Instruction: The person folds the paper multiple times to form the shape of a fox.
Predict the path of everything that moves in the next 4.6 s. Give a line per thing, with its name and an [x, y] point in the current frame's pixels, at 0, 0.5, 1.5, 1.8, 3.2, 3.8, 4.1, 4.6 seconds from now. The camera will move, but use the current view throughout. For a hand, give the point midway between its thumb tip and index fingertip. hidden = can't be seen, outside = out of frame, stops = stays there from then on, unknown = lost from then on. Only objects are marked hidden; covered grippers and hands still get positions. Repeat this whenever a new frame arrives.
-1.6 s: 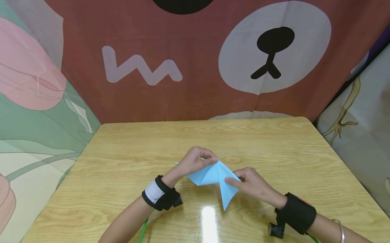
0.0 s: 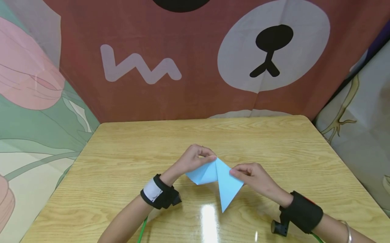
light blue origami paper: [219, 176] [219, 176] [219, 177] [219, 177] [225, 183] stops
left hand: [218, 160] [218, 160] [218, 161] [219, 161] [228, 168] stops

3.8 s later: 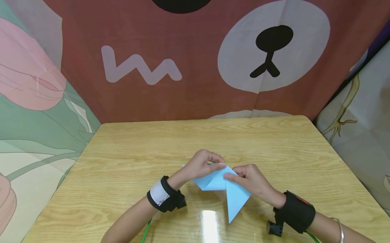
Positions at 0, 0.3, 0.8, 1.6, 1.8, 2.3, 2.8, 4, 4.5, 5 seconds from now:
light blue origami paper: [226, 184] [226, 183] [225, 183] [228, 172] [229, 169] [229, 167] [230, 169] [236, 176] [237, 180] [236, 183]
left hand: [228, 168] [228, 168] [229, 168] [207, 153] [204, 150] [216, 171] [221, 165] [229, 165] [232, 169] [232, 173]
right hand: [231, 180] [230, 179] [229, 179] [243, 172] [246, 170] [238, 166] [237, 166] [238, 161] stops

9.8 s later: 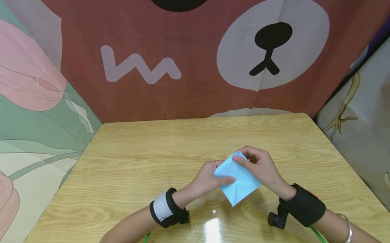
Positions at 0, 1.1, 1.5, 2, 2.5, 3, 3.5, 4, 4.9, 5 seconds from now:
light blue origami paper: [236, 178] [238, 182] [237, 181] [238, 181] [238, 182] [238, 184] [236, 186] [234, 186] [238, 182] [238, 182]
left hand: [236, 176] [236, 178] [235, 179] [236, 181] [238, 182] [239, 176] [234, 169] [234, 169] [229, 172] [229, 172]

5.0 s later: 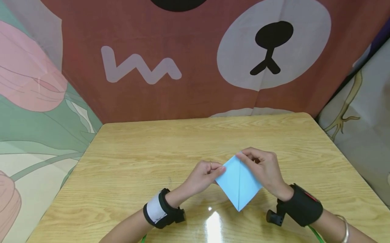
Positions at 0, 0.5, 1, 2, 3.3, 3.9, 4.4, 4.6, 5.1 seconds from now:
light blue origami paper: [239, 182] [239, 181] [240, 182] [233, 186] [228, 182] [227, 182] [224, 181] [222, 179] [221, 178]
left hand: [229, 173] [228, 175] [228, 177] [234, 177] [228, 173] [228, 174] [225, 172] [223, 171] [221, 171]
right hand: [240, 157] [240, 157] [241, 157] [233, 161] [234, 165] [234, 166] [236, 172] stops

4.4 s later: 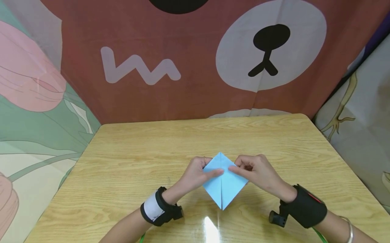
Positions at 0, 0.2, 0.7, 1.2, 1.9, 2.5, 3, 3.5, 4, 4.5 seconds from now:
light blue origami paper: [223, 180] [221, 179] [220, 178] [219, 178] [220, 179] [219, 176] [229, 191] [225, 198] [220, 175] [222, 168]
left hand: [223, 172] [222, 171] [220, 171] [219, 171] [220, 172] [218, 169] [228, 184] [223, 187] [218, 160] [219, 164]
right hand: [234, 172] [234, 172] [234, 173] [235, 173] [235, 174] [241, 163] [226, 176] [228, 178] [239, 168] [241, 164]

